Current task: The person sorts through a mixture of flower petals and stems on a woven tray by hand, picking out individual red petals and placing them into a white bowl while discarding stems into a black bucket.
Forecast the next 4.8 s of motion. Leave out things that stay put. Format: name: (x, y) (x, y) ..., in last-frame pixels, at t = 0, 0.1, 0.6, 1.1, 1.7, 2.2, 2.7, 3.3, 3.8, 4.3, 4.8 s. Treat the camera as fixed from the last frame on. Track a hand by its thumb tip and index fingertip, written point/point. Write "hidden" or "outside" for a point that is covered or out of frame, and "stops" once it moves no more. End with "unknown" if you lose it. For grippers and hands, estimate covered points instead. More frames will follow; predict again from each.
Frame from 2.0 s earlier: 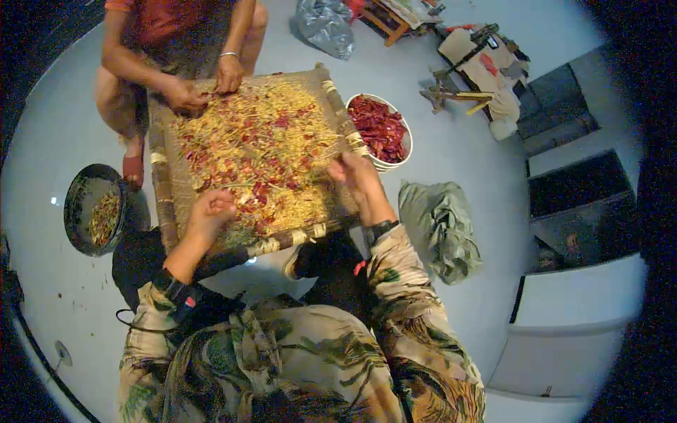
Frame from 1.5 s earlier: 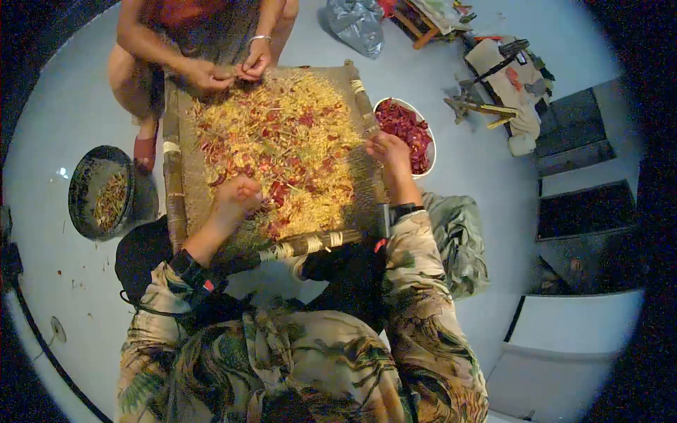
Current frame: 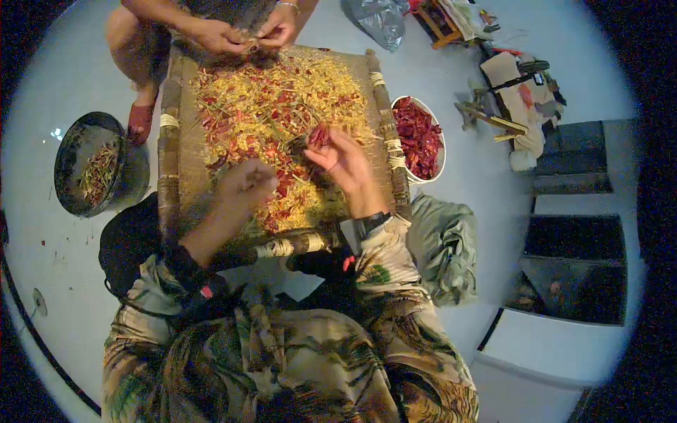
bunch of dried red petals: (318, 136) (301, 149) (276, 173) (275, 188) (293, 181) (394, 151) hidden hidden hidden hidden hidden
left hand: (276, 185)/(272, 175) (278, 180)/(272, 169) (271, 182)/(267, 165) (264, 179)/(263, 168) (244, 152)/(248, 152) (245, 157)/(250, 161) (250, 161)/(254, 162) (253, 168)/(255, 163) (259, 171)/(258, 168) stops
right hand: (334, 131)/(326, 129) (319, 142)/(309, 139) (289, 168)/(278, 155) (290, 177)/(277, 160) (329, 159)/(292, 154) (423, 144)/(407, 141) (440, 133)/(426, 126) (338, 95)/(342, 84) (335, 113)/(335, 111) (295, 150)/(295, 142) (339, 136)/(333, 130)

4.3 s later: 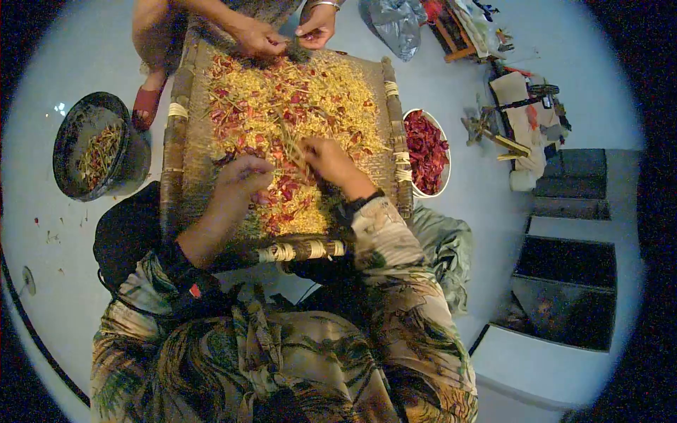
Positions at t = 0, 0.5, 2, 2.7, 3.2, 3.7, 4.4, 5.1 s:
small bunch of dried red petals: hidden hidden (313, 134) hidden hidden (309, 146) (442, 153) hidden
left hand: (269, 176)/(271, 172) (269, 175)/(268, 172) (272, 179)/(274, 175) (274, 182)/(272, 177) (274, 181)/(275, 174) (274, 181)/(273, 175) (277, 183)/(276, 176) (278, 187)/(278, 180)
right hand: (305, 154)/(305, 146) (352, 145)/(346, 138) (326, 130)/(302, 124) (303, 117)/(301, 111) (296, 119)/(297, 117) (326, 121)/(302, 122) (446, 146)/(445, 143) (351, 141)/(354, 135)

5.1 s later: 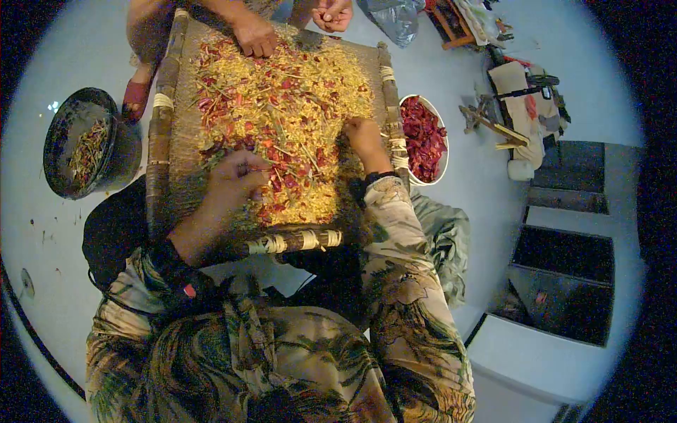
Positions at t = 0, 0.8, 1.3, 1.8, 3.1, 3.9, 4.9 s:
left hand: (265, 176)/(266, 169) (265, 179)/(267, 171) (266, 177)/(265, 171) (266, 176)/(265, 170) (268, 178)/(266, 173) (245, 153)/(247, 148) (254, 161)/(256, 158)
right hand: (345, 127)/(348, 121) (348, 108)/(344, 105) (446, 137)/(435, 129) (320, 158)/(327, 151) (403, 150)/(400, 148) (295, 196)/(300, 183) (329, 166)/(327, 168)

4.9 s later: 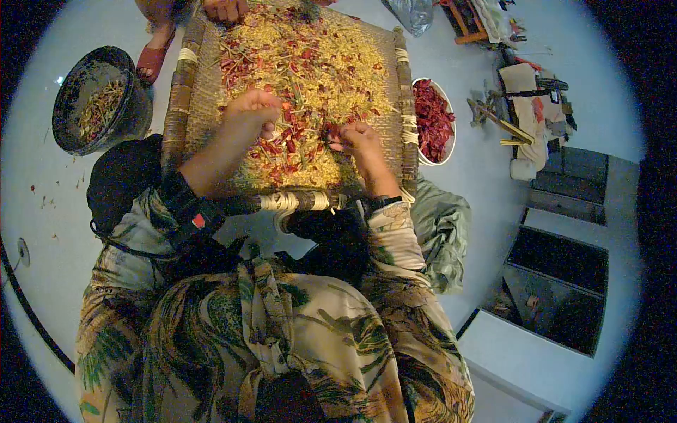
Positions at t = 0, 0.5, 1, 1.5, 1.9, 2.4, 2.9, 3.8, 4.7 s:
dried red petal: (334, 135) (372, 114) hidden hidden hidden hidden hidden hidden hidden
dried red petal: hidden hidden hidden (340, 105) (331, 120) (327, 129) hidden hidden hidden
dried red petal with stem: hidden hidden hidden hidden hidden hidden hidden (313, 128) (294, 144)
left hand: (278, 110)/(280, 109) (285, 118)/(282, 115) (275, 103)/(275, 99) (271, 101)/(271, 97) (275, 104)/(273, 101) (280, 110)/(278, 106) (272, 101)/(273, 98) (281, 109)/(278, 108) (294, 138)/(288, 142)
right hand: (345, 130)/(343, 132) (385, 119)/(382, 116) (335, 132)/(334, 124) (340, 113)/(343, 104) (332, 128)/(329, 129) (332, 130)/(318, 133) (438, 117)/(430, 110) (321, 128)/(316, 124) (299, 148)/(300, 150)

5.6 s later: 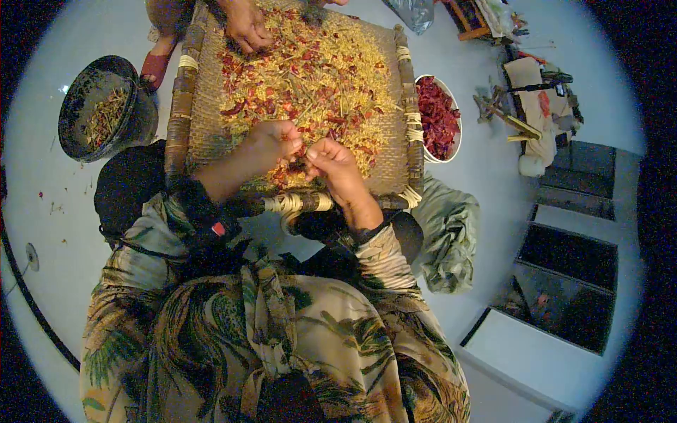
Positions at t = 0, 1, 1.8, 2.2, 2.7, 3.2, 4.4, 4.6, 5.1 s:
bunch of thin dried stems: hidden hidden hidden hidden hidden (265, 125) (266, 143) (269, 145) (243, 118)
left hand: (299, 144)/(293, 149) (289, 126)/(288, 133) (283, 118)/(285, 127) (273, 99)/(289, 122) (274, 106)/(284, 127) (272, 101)/(276, 119) (275, 104)/(286, 127) (282, 105)/(293, 131) (244, 79)/(250, 93)
right hand: (311, 152)/(312, 157) (339, 141)/(337, 144) (323, 150)/(330, 141) (316, 159)/(325, 157) (319, 146)/(326, 147) (307, 170)/(306, 161) (300, 129)/(305, 139) (298, 120)/(299, 129) (313, 119)/(310, 108)

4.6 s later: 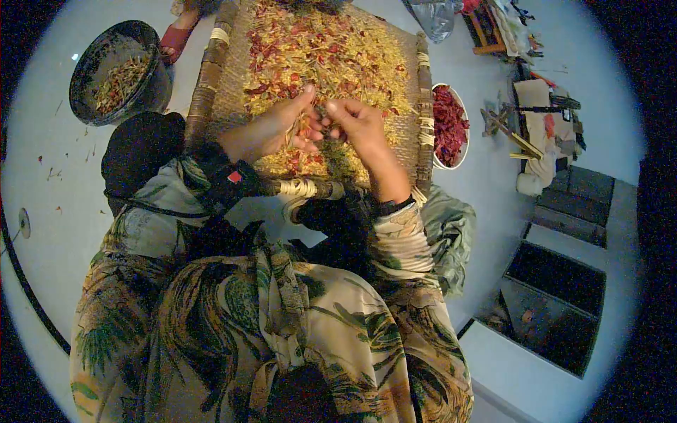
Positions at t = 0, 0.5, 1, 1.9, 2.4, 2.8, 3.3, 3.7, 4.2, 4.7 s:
bunch of thin dried stems: (295, 128) (272, 97) (270, 81) (290, 100) (277, 83) (277, 84) (284, 104) (287, 103) (279, 80) (278, 75)
left hand: (314, 90)/(320, 117) (280, 59)/(284, 74) (276, 54)/(280, 67) (297, 73)/(303, 95) (282, 62)/(284, 77) (283, 61)/(286, 76) (297, 71)/(299, 93) (308, 84)/(303, 95) (310, 93)/(297, 89) (308, 87)/(296, 85)
right hand: (329, 107)/(327, 116) (335, 110)/(333, 99) (300, 117)/(309, 112) (325, 93)/(325, 97) (307, 139)/(313, 134) (302, 135)/(320, 128) (321, 107)/(322, 114) (311, 126)/(312, 119) (311, 121)/(321, 120) (370, 115)/(372, 119)

